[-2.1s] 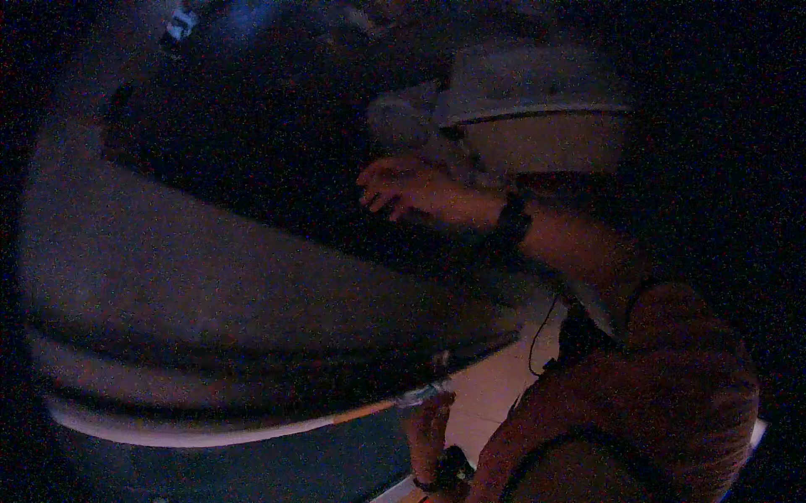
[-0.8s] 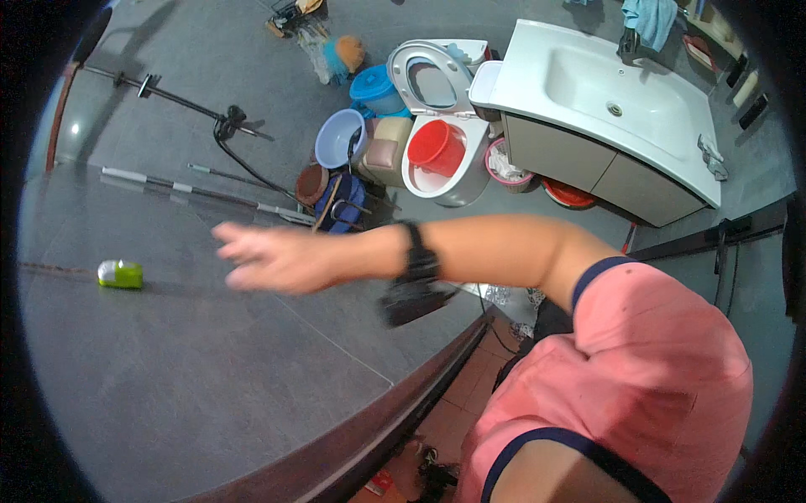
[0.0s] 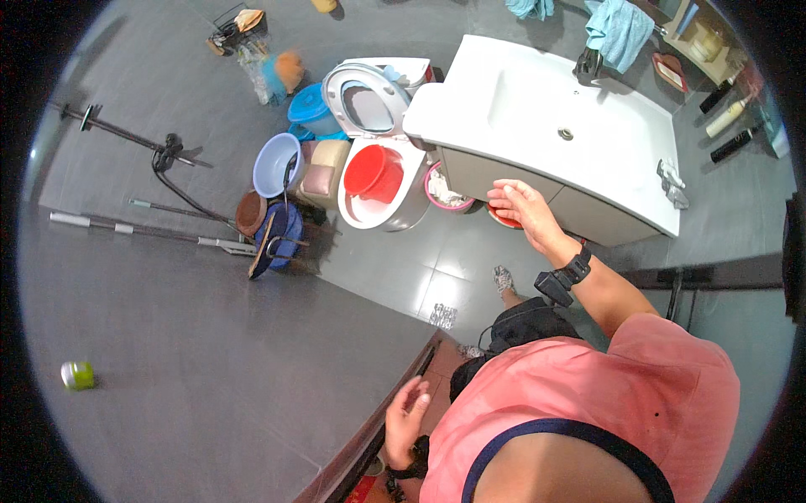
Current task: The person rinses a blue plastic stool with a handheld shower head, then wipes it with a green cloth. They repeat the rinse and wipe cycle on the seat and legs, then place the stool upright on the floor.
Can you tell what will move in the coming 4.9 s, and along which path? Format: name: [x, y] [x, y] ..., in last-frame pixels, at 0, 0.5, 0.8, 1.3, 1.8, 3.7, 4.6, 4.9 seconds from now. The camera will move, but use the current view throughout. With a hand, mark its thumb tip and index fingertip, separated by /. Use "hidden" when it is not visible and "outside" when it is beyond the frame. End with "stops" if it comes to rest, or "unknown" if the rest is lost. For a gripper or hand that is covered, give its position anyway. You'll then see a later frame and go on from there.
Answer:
dark gray handheld shower head: [292, 162] [292, 162] [292, 162] [292, 162] [292, 162] [292, 162] [291, 168] [269, 130]
left hand: [428, 395]/[419, 378] [349, 276]/[349, 268] [337, 258]/[339, 253] [268, 242]/[272, 237] [259, 232]/[264, 229] [277, 178]/[285, 186] [294, 188]/[296, 191] [269, 161]/[269, 159]
right hand: [508, 187]/[495, 185] [524, 137]/[515, 139] [464, 153]/[467, 136] [428, 156]/[436, 127] [396, 129]/[399, 128] [368, 140]/[370, 146] [370, 180]/[371, 187] [338, 161]/[340, 167]

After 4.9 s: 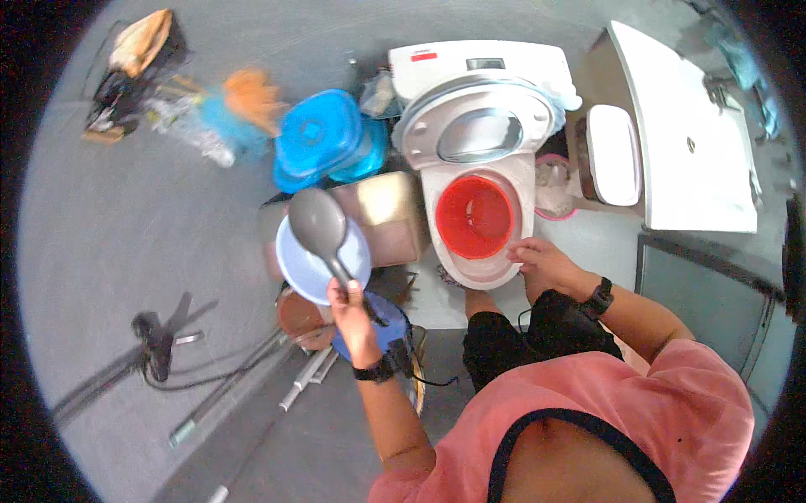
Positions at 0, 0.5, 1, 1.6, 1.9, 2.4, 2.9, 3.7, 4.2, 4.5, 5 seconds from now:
dark gray handheld shower head: [319, 225] [517, 200] [430, 189] [421, 170] [411, 215] [386, 275] [401, 280] [415, 299] [433, 403] [423, 412] [444, 306]
left hand: [358, 281]/[345, 272] [509, 302]/[477, 280] [372, 418]/[368, 406] [215, 416]/[219, 397] [201, 387]/[209, 372] [162, 345]/[171, 326] [158, 349]/[168, 330] [259, 439]/[253, 412] [449, 406]/[451, 388] [435, 421]/[436, 404] [452, 315]/[447, 315]
right hand: [517, 250]/[510, 251] [522, 211]/[501, 232] [469, 201]/[466, 236] [456, 182]/[459, 233] [441, 221]/[444, 261] [407, 278]/[424, 282] [423, 278]/[438, 290] [441, 296]/[465, 303] [465, 398]/[471, 383] [480, 383]/[470, 378] [479, 329]/[469, 319]

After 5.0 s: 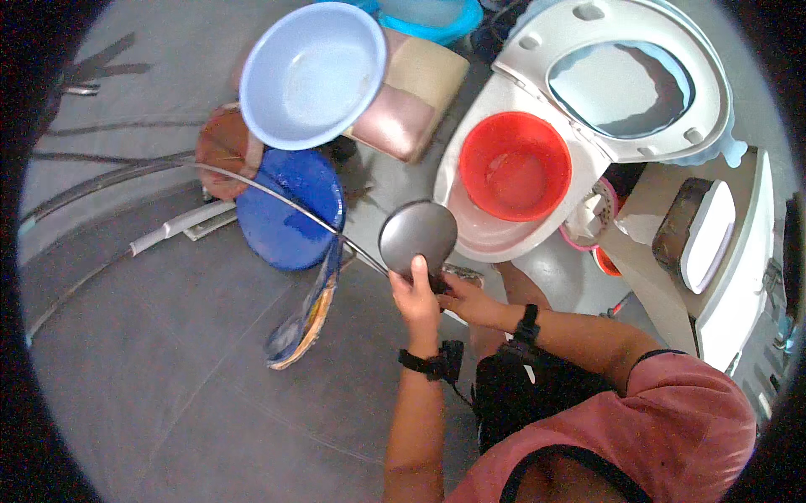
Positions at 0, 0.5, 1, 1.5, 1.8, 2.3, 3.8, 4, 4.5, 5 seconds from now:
dark gray handheld shower head: [418, 239] [437, 211] [480, 194] [531, 149] [549, 142] [516, 147] [339, 368] [342, 360] [381, 376] [413, 373]
blue stool with backrest: [290, 209] [290, 209] [290, 209] [290, 209] [290, 209] [290, 209] [290, 209] [290, 209] [315, 259] [296, 453]
green cloth: hidden hidden hidden hidden hidden hidden [312, 286] [311, 298] [418, 293] [428, 357]
left hand: [418, 259]/[406, 253] [379, 241]/[398, 232] [369, 179]/[363, 183] [356, 150]/[345, 146] [347, 147]/[338, 146] [392, 196]/[384, 199] [317, 400]/[322, 359] [324, 392]/[328, 355] [363, 409]/[362, 372] [392, 385]/[391, 338]
right hand: [432, 299]/[425, 277] [443, 273]/[443, 262] [460, 247]/[463, 238] [474, 211]/[480, 198] [487, 212]/[490, 195] [478, 205]/[483, 200] [362, 364]/[336, 358] [327, 309]/[299, 310] [410, 343]/[404, 332] [446, 421]/[424, 379]

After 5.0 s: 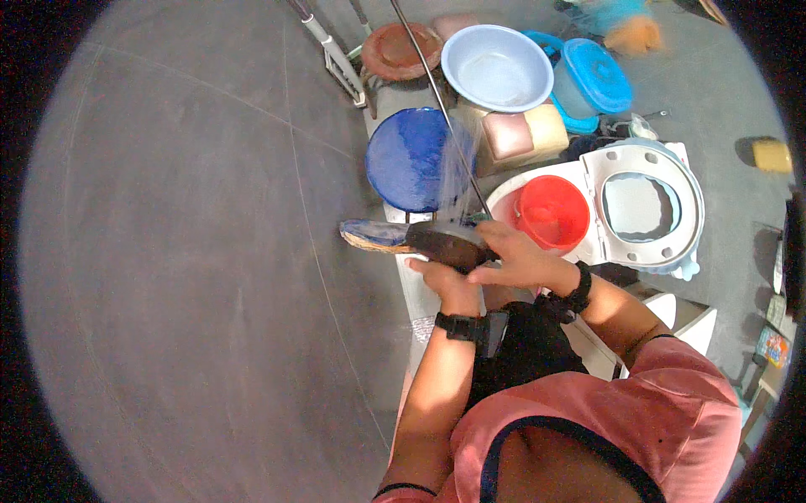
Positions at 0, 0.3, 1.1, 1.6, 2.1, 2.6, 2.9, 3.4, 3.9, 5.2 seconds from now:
dark gray handheld shower head: [448, 245] [457, 160] [386, 140] [408, 179] [426, 216] [437, 218] [459, 215] [437, 232] [418, 241] [415, 239]
blue stool with backrest: [419, 160] [419, 160] [425, 157] [430, 142] [430, 156] stops
green cloth: [491, 223] [517, 230] [433, 265] [465, 213] [495, 162] [503, 160] [507, 159] [483, 216] [472, 239] hidden
left hand: [405, 257]/[430, 227] [498, 211]/[474, 193] [380, 181]/[366, 170] [411, 210]/[394, 208] [435, 246]/[429, 247] [452, 244]/[440, 238] [462, 242]/[451, 236] [433, 259]/[420, 252] [421, 268]/[410, 257] [414, 264]/[406, 256]
right hand: [471, 275]/[470, 241] [479, 179]/[477, 167] [450, 226]/[452, 235] [521, 143]/[530, 150] [515, 168]/[516, 155] [473, 231]/[474, 218] [529, 156]/[529, 155] [501, 205]/[503, 204] [489, 236]/[492, 234] [515, 151]/[518, 151]

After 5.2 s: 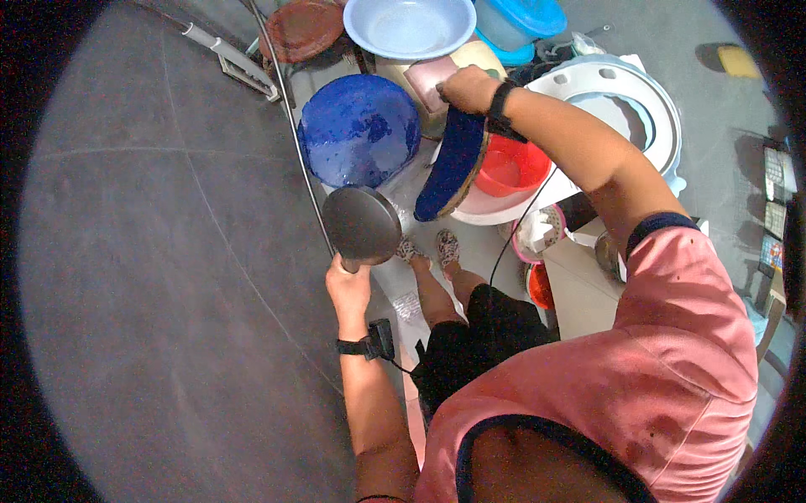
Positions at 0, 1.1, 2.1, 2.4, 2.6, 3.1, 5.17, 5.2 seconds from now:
dark gray handheld shower head: [361, 226] [406, 171] [413, 143] [421, 145] [415, 143] [412, 138] [388, 161] [388, 163]
green cloth: hidden [491, 65] [484, 169] [470, 121] [483, 117] [452, 196] [467, 33] [457, 33]
left hand: [369, 255]/[357, 249] [414, 205]/[399, 206] [435, 190]/[420, 177] [442, 189]/[426, 182] [439, 192]/[425, 185] [430, 188]/[417, 184] [416, 188]/[404, 188] [415, 191]/[405, 191]
right hand: [450, 97]/[454, 96] [487, 71]/[479, 62] [448, 178]/[455, 150] [457, 124]/[462, 104] [461, 127]/[465, 104] [425, 209]/[423, 189] [460, 71]/[460, 59] [450, 76]/[452, 65]

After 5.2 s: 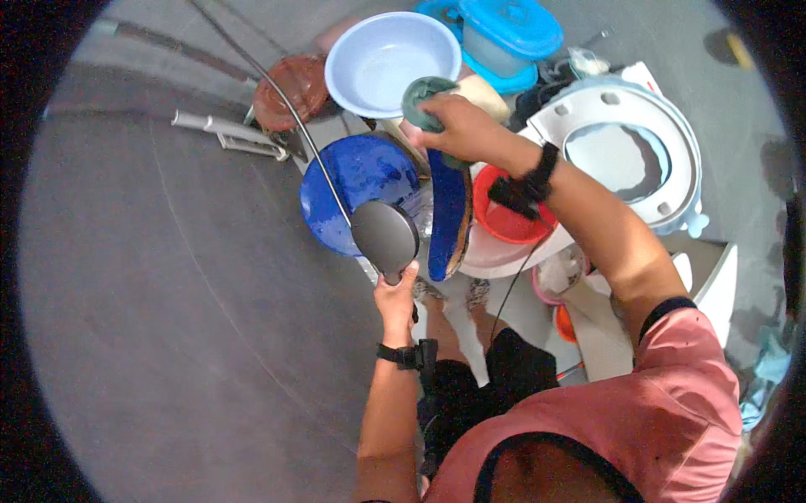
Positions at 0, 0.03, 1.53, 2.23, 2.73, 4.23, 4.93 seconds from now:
dark gray handheld shower head: [384, 236] [385, 237] [348, 248] [321, 229] [432, 57] [468, 122] [471, 131]
green cloth: [426, 104] [419, 103] [408, 194] [299, 213] [299, 213] [342, 219] [355, 225]
left hand: [413, 262]/[404, 260] [413, 264]/[405, 262] [368, 275]/[363, 269] [361, 253]/[363, 247] [355, 266]/[360, 264] [395, 243]/[390, 225] [406, 242]/[406, 220]
right hand: [438, 138]/[438, 122] [431, 142]/[433, 127] [466, 219]/[468, 213] [386, 300]/[367, 257] [452, 137]/[461, 153] [494, 180]/[500, 180] [496, 193]/[489, 183]

